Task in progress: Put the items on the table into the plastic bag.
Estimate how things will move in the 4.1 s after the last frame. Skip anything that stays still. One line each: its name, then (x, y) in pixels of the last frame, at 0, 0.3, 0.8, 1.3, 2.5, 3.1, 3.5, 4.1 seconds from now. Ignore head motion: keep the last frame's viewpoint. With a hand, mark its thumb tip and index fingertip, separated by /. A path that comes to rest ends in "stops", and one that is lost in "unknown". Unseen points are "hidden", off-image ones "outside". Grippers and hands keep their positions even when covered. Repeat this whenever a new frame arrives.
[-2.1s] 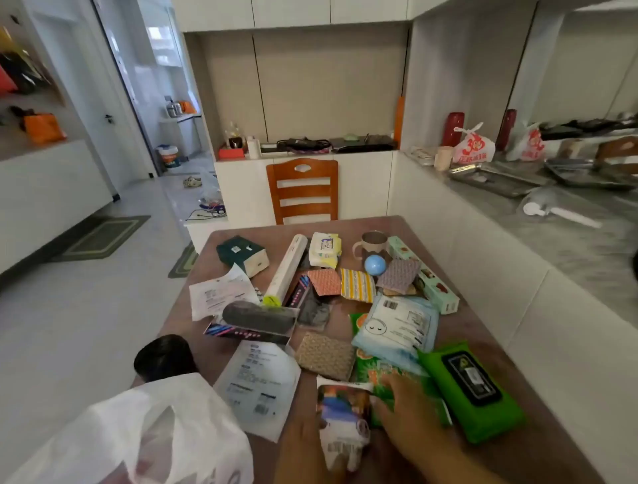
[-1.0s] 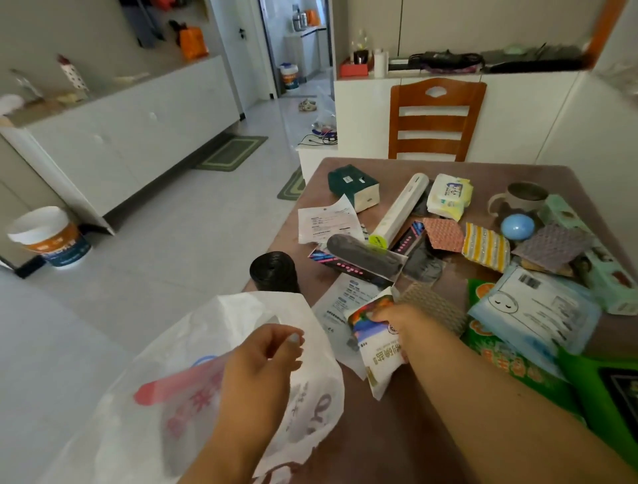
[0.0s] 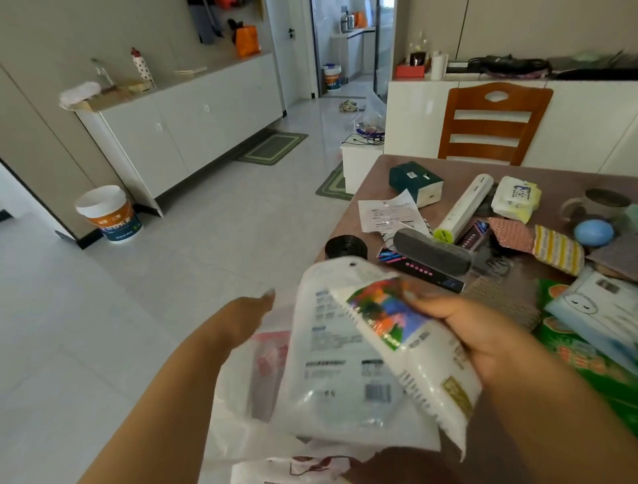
white Dove plastic bag: (264, 409) (331, 382) (423, 349) (417, 345) (454, 296) (442, 333) (425, 316) (418, 333)
white salt packet with colorful picture: (414, 351) (347, 366) (404, 360) (401, 368) (401, 368) (401, 368) hidden hidden
flat white printed pouch: (344, 359) (374, 333) (374, 333) (374, 333) (374, 333) hidden hidden hidden
tan woven sponge: (501, 302) (501, 302) (501, 302) hidden (426, 259) (445, 295) (449, 310) (449, 310)
packaged dark pad with black label: (427, 257) (427, 257) (427, 257) (427, 257) (402, 253) (385, 304) (410, 353) (410, 353)
black roll of trash bags: (346, 248) (346, 248) (346, 248) (346, 248) (346, 248) (346, 248) (346, 248) (354, 224)
left hand: (274, 289)/(273, 311) (294, 280)/(305, 311) (383, 285)/(374, 271) (372, 289)/(376, 299) (372, 273)/(381, 294) (351, 261)/(359, 281) (353, 273)/(372, 280) (346, 292)/(345, 306)
right hand: (394, 304)/(382, 316) (350, 338)/(350, 345) (430, 346)/(424, 354) (509, 284)/(504, 292) (424, 279)/(423, 264) (437, 312)/(423, 293) (357, 252)/(360, 222) (359, 222)/(365, 204)

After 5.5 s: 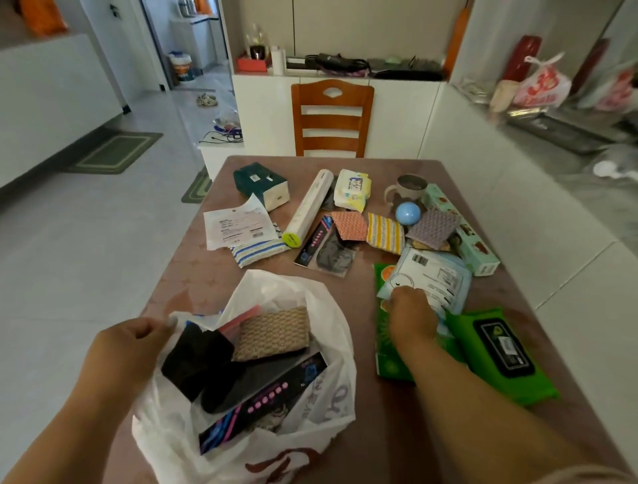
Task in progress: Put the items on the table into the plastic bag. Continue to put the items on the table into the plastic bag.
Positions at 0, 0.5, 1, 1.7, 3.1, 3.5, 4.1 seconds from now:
white Dove plastic bag: (249, 379) (258, 385) (261, 382) (261, 392) (338, 334) (336, 332) (332, 338)
light blue pouch: (431, 281) (392, 310) (389, 309) (286, 365) (351, 339) stops
flat green packet: (394, 339) (422, 327) (429, 288) (250, 312) hidden hidden hidden
green wet wipes pack: (501, 352) (501, 352) (501, 352) (501, 352) (501, 352) (502, 347) (348, 295)
left hand: (180, 314)/(182, 337) (172, 317)/(160, 350) (185, 314)/(181, 332) (141, 325)/(147, 340) (305, 263)/(303, 239) (315, 282)/(299, 255) (265, 262)/(261, 242)
right hand: (399, 298)/(397, 299) (387, 324)/(436, 321) (375, 332)/(419, 319) (314, 378)/(294, 349) (398, 252)/(406, 272) (443, 325)/(501, 318) (319, 307)/(318, 251)

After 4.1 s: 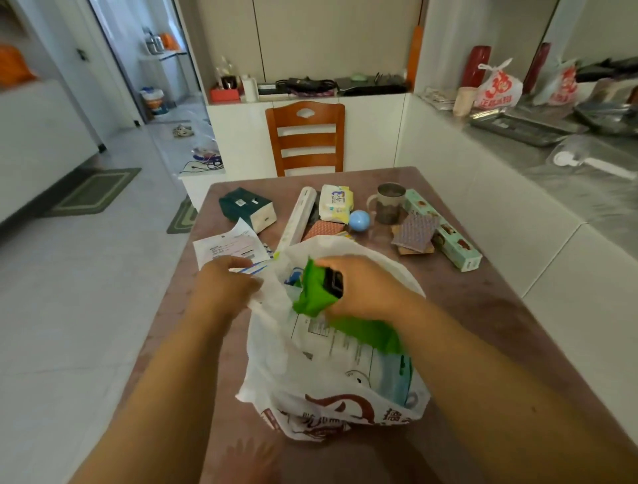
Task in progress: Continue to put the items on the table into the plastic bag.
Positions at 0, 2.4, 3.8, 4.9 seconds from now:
white Dove plastic bag: (334, 349) (331, 335) (332, 360) (330, 354)
green wet wipes pack: (344, 304) (349, 355) stops
yellow striped sponge: hidden (323, 251) (359, 227) (302, 288)
pink sponge: (324, 230) (324, 230) (335, 186) hidden
packaged dark pad with black label: (306, 268) (306, 268) (352, 281) (315, 327)
white packet with barcode label: (229, 247) (230, 239) (305, 234) hidden
blue striped sponge: (255, 266) (257, 262) (353, 275) (324, 354)
left hand: (260, 283)/(254, 264) (242, 250)/(239, 253) (290, 243)/(281, 232) (277, 225)/(274, 214)
right hand: (318, 320)/(310, 266) (316, 243)/(330, 243) (359, 217)/(351, 208) (327, 262)/(330, 269)

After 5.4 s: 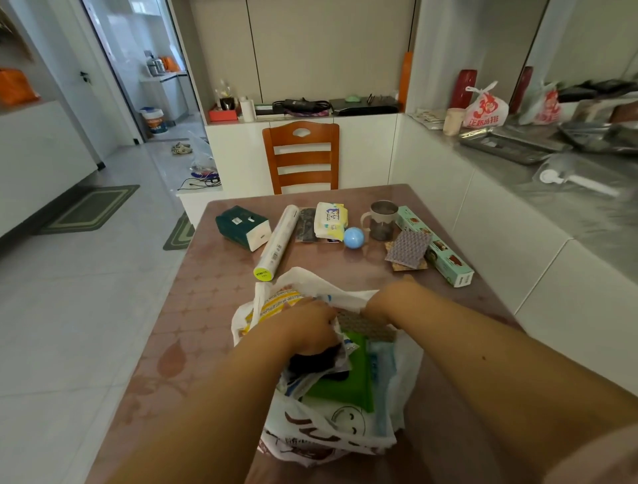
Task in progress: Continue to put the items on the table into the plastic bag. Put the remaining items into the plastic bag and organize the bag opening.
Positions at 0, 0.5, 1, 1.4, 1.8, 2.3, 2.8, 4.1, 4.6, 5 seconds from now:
yellow striped sponge: (271, 308) (268, 297) (276, 339) stops
packaged dark pad with black label: (317, 359) (314, 343) (317, 355) stops
purple and orange sponge stack: (408, 250) (408, 250) (404, 247) (398, 255) (389, 267) (312, 246) (304, 262) (298, 249) (286, 288) (281, 313)
white and yellow wipes pack: (330, 221) (330, 221) (330, 221) (330, 221) (330, 221) (330, 221) (330, 216) (309, 208) (316, 259) (310, 282)
left hand: (340, 332)/(329, 333) (326, 297)/(334, 290) (329, 227)/(340, 222) (327, 232)/(333, 235) (323, 239)/(326, 243) (312, 229)/(307, 235) (300, 242)/(290, 251) (304, 199)/(309, 204) (316, 247)/(310, 253) (312, 270)/(296, 270)
right hand: (361, 316)/(369, 300) (330, 230)/(335, 271) (398, 240)/(406, 242) (393, 245)/(418, 248) (376, 258)/(404, 262) (339, 221)/(345, 231) (326, 229)/(324, 223) (328, 176)/(324, 199) (338, 224)/(351, 276) (349, 251)/(346, 299)

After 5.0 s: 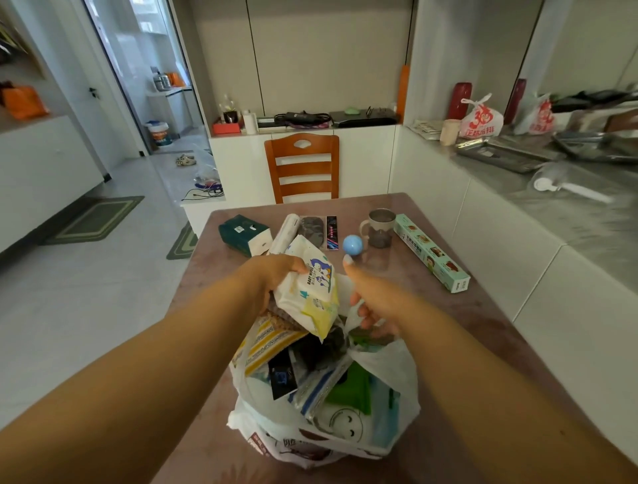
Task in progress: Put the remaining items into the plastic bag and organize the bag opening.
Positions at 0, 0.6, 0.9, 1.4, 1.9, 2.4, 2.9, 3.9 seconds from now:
white Dove plastic bag: (327, 384) (320, 379) (328, 373) (326, 373) (329, 366) stops
purple and orange sponge stack: (281, 317) (285, 327) (339, 325) (350, 317) stops
white and yellow wipes pack: (309, 286) (320, 308) (353, 297) hidden hidden hidden hidden hidden
blue ball: (353, 245) (353, 245) (353, 245) (353, 245) (353, 245) (350, 245) (350, 262) hidden
white and green cling film roll: (284, 234) (284, 234) (284, 234) (284, 234) (284, 234) (279, 228) (282, 232) (273, 219)
left hand: (311, 274)/(295, 275) (327, 290)/(308, 294) (356, 269)/(348, 284) (302, 309)/(285, 285) (274, 246)/(272, 242) (286, 255)/(282, 249) (284, 266)/(290, 260) (265, 232)/(275, 222)
right hand: (346, 255)/(343, 302) (388, 233)/(360, 250) (401, 213)/(360, 227) (363, 218)/(353, 259) (344, 182)/(355, 214) (338, 234)/(344, 237) (340, 263)/(345, 254) (294, 226)/(306, 239)

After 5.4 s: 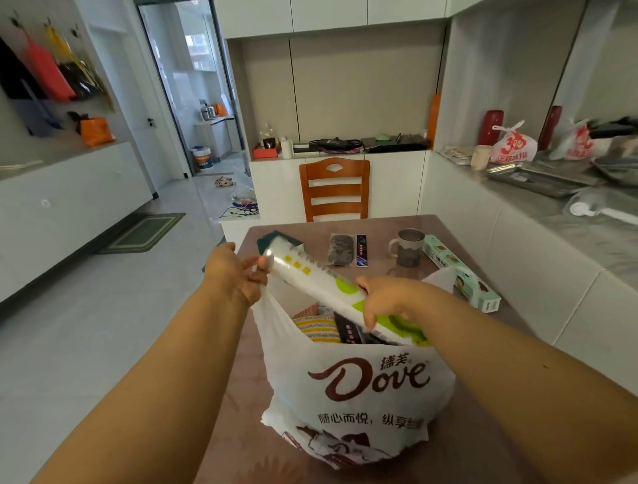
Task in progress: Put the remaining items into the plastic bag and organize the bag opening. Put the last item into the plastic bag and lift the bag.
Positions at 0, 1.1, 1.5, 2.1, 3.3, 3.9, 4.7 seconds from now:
white Dove plastic bag: (354, 379) (356, 385) (335, 316) (339, 279) (351, 293) (332, 291) (338, 290)
white and green cling film roll: (344, 294) (350, 230) stops
long mint green box: (462, 272) (462, 272) hidden hidden (438, 233) (326, 191) (347, 249)
left hand: (237, 250)/(255, 255) (305, 235)/(319, 249) (329, 123)/(343, 138) (310, 175)/(316, 188) (323, 193)/(328, 192) (260, 177)/(282, 188) (285, 156)/(290, 165)

